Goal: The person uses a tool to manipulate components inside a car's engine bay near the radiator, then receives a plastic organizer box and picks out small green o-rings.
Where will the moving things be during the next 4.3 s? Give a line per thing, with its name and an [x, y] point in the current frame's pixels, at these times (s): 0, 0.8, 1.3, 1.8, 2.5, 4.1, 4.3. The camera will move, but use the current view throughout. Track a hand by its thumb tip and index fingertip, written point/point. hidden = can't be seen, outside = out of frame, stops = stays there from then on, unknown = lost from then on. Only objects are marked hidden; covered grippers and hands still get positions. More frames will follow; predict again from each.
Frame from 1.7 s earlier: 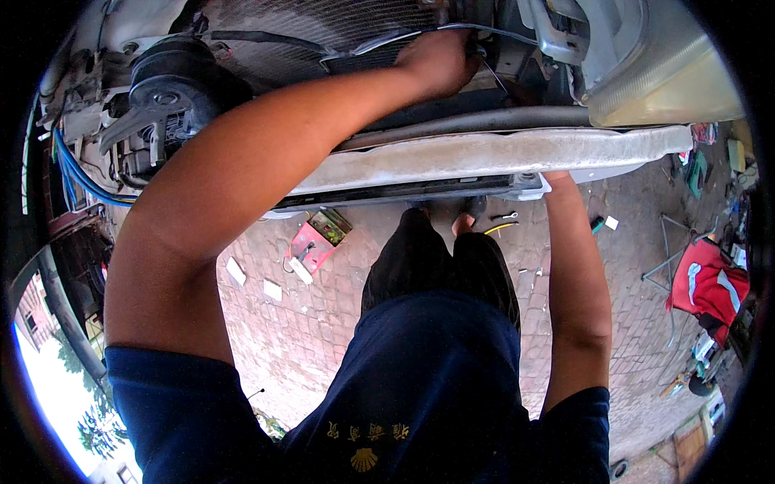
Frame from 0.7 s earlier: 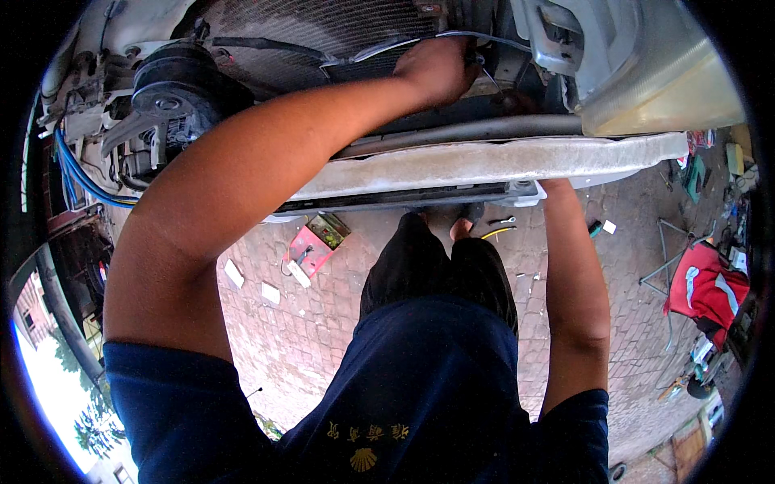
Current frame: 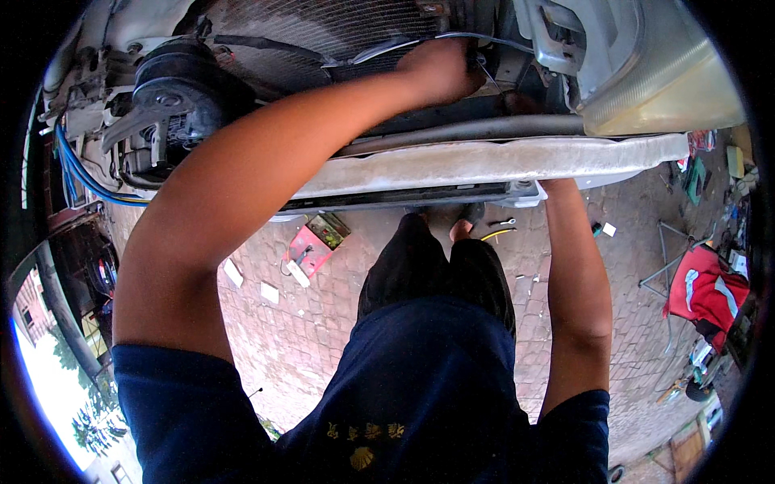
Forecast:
green-handled screwdriver: [498, 88] [499, 85] [491, 85] [496, 83] [493, 81] [491, 79] [486, 75]
left hand: [482, 75]/[469, 47] [450, 117]/[467, 59] [448, 120]/[461, 62] [455, 119]/[466, 59] [458, 113]/[467, 60] [468, 66]/[468, 57] [471, 67]/[467, 58]
right hand: [531, 118]/[517, 103] [537, 113]/[517, 95] [540, 112]/[514, 97] [546, 116]/[520, 89] [498, 102]/[495, 99] [490, 110]/[493, 86] [491, 104]/[491, 79]

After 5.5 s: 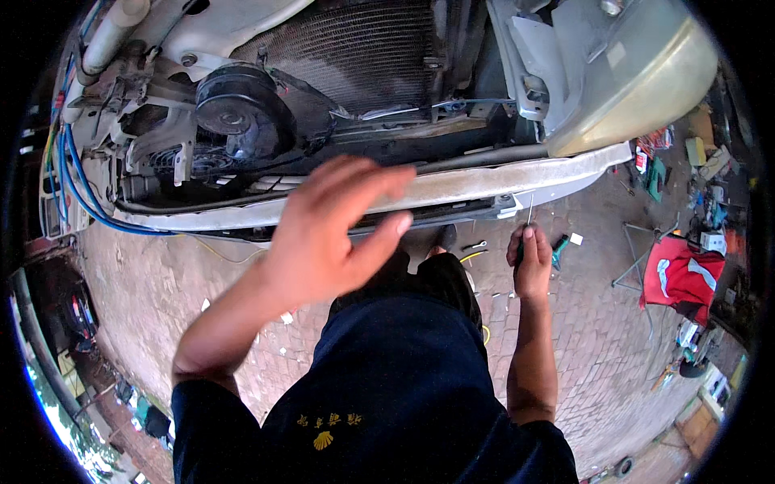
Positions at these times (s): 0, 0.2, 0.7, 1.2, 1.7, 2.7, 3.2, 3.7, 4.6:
green-handled screwdriver: [528, 225] [529, 266] [388, 288] [282, 296] [307, 257] [325, 247] outside hidden [362, 265]
left hand: [397, 219]/[409, 176] [429, 316]/[454, 266] [376, 308]/[393, 280] [287, 308]/[284, 293] [305, 269]/[289, 252] [302, 313]/[265, 290] [294, 309]/[279, 289] [279, 299]/[272, 283] [297, 274]/[315, 256]
right hand: [530, 228]/[518, 238] [530, 274]/[515, 282] [397, 294]/[388, 303] [303, 312]/[306, 306] [331, 269]/[327, 261] [285, 256]/[302, 228] outside unknown

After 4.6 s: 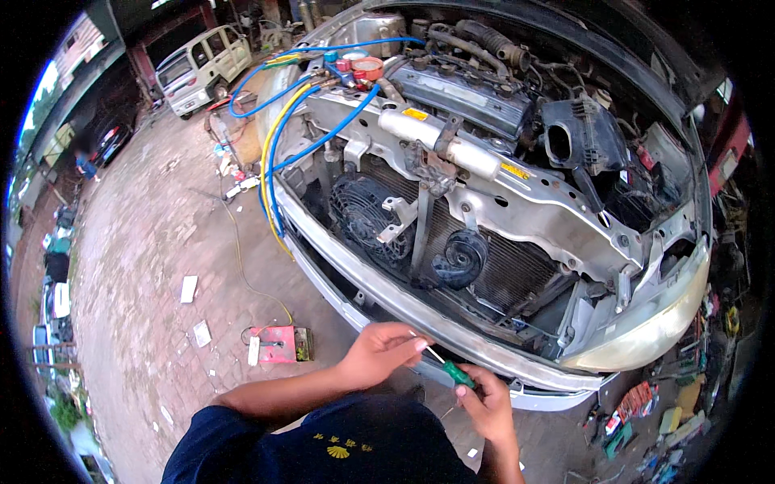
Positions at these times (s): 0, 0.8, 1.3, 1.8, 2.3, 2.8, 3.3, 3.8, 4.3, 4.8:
green-handled screwdriver: [447, 365] [420, 280] [396, 238] [389, 227] stops
left hand: [423, 345]/[432, 344] [315, 335]/[325, 341] [248, 314]/[257, 319] [270, 325]/[278, 323] [238, 380]/[236, 377] [262, 381]/[262, 378] [226, 418]/[225, 422] [226, 384]/[224, 381] [193, 415]/[195, 423] [198, 370]/[201, 372]
right hand: [456, 389]/[460, 373] [440, 299]/[455, 281] [419, 250]/[434, 242] [403, 257]/[435, 245] [361, 392]/[368, 391] [322, 368]/[333, 366] [299, 364]/[306, 363] [273, 353]/[280, 352] [218, 362]/[227, 358] [214, 367]/[224, 364]

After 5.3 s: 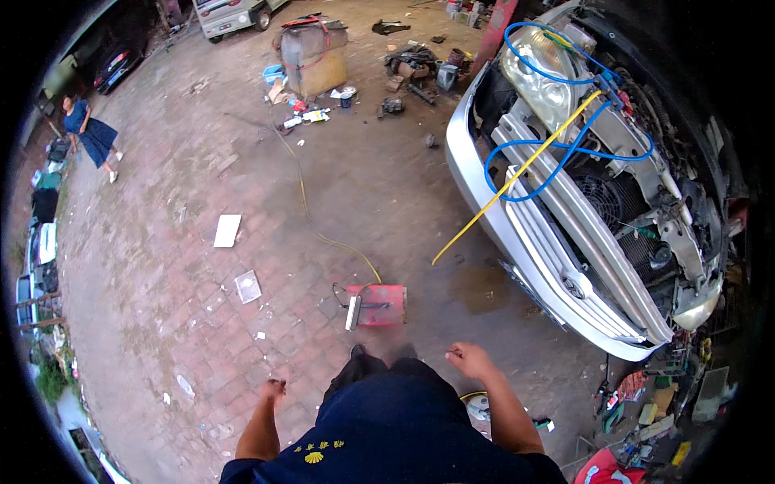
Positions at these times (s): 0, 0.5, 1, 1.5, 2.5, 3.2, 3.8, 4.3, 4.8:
clear plastic organizer box of o-rings: hidden [54, 239] [54, 239] [54, 239] [54, 239] [68, 397] [402, 308] [506, 362] [547, 344]
left hand: [284, 378]/[283, 382] [318, 348]/[307, 343] [275, 412]/[259, 417] [150, 404]/[160, 383] [93, 375]/[104, 362] [86, 375]/[91, 369] [388, 393]/[385, 366] [546, 388]/[557, 376] [590, 350]/[593, 332]
right hand: [447, 356]/[452, 352] [457, 347]/[460, 343] [450, 339]/[450, 335] [442, 343]/[444, 335] [344, 367]/[346, 357] [331, 387]/[332, 379] [413, 362]/[413, 340] [558, 392]/[557, 388] [585, 382]/[603, 361]

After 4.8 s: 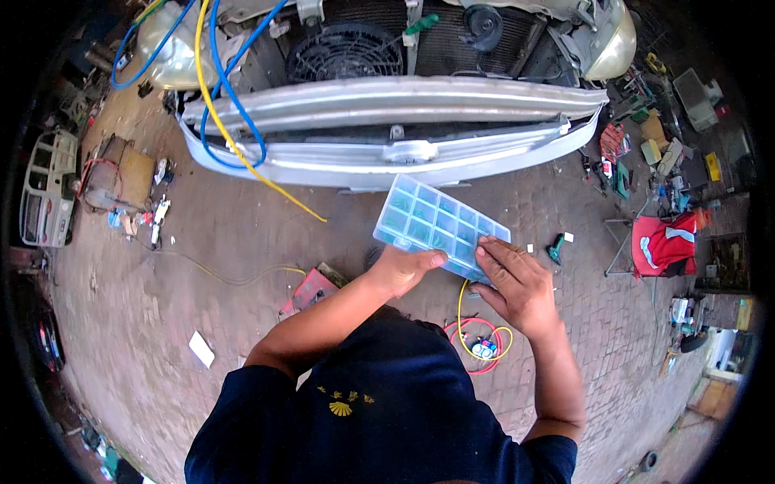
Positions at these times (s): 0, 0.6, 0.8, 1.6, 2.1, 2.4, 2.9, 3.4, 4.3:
clear plastic organizer box of o-rings: [441, 230] [488, 170] [497, 173] [510, 190] [519, 188] [520, 197] [491, 211] [452, 189] [499, 172]
left hand: [441, 256]/[443, 212] [481, 192]/[486, 154] [509, 189]/[513, 157] [545, 188]/[554, 150] [527, 199]/[539, 156] [513, 213]/[528, 173] [452, 160]/[469, 176] [408, 110]/[439, 128] [474, 77]/[490, 97]
right hand: [480, 290]/[481, 252] [468, 179]/[471, 140] [494, 181]/[494, 137] [564, 241]/[594, 199] [624, 208]/[596, 190] [606, 183]/[585, 182] [560, 178]/[540, 187] [571, 70]/[571, 68] outside

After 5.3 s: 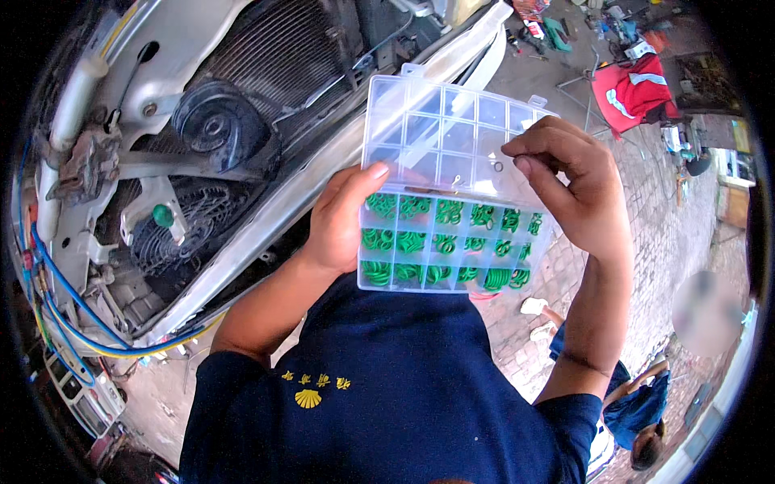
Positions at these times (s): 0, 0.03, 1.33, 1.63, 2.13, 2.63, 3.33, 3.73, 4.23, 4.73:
clear plastic organizer box of o-rings: [451, 236] [449, 239] [445, 235] [444, 239] [454, 245] [457, 251] [454, 244] [456, 237] [459, 260] [465, 265]
small dark worn o-ring: [498, 166] [496, 169] hidden hidden [497, 191] [498, 197] [495, 191] [497, 187] [501, 201] [505, 213]
small green o-ring: hidden hidden hidden hidden [536, 192] [510, 198] [505, 196] [507, 191] [511, 205] [515, 219]
left hand: [375, 169]/[418, 183] [374, 169]/[417, 183] [387, 167]/[425, 177] [388, 172]/[424, 181] [390, 169]/[429, 183] [388, 172]/[434, 195] [388, 171]/[431, 190] [401, 167]/[436, 178] [402, 192]/[426, 197] [397, 180]/[442, 204]
right hand: [524, 166]/[518, 153] [530, 165]/[524, 151] [473, 230]/[483, 227] [468, 234]/[475, 227] [541, 204]/[548, 195] [537, 204]/[533, 193] [539, 237]/[537, 219] [476, 254]/[474, 235] [449, 252]/[458, 245] [610, 218]/[613, 211]

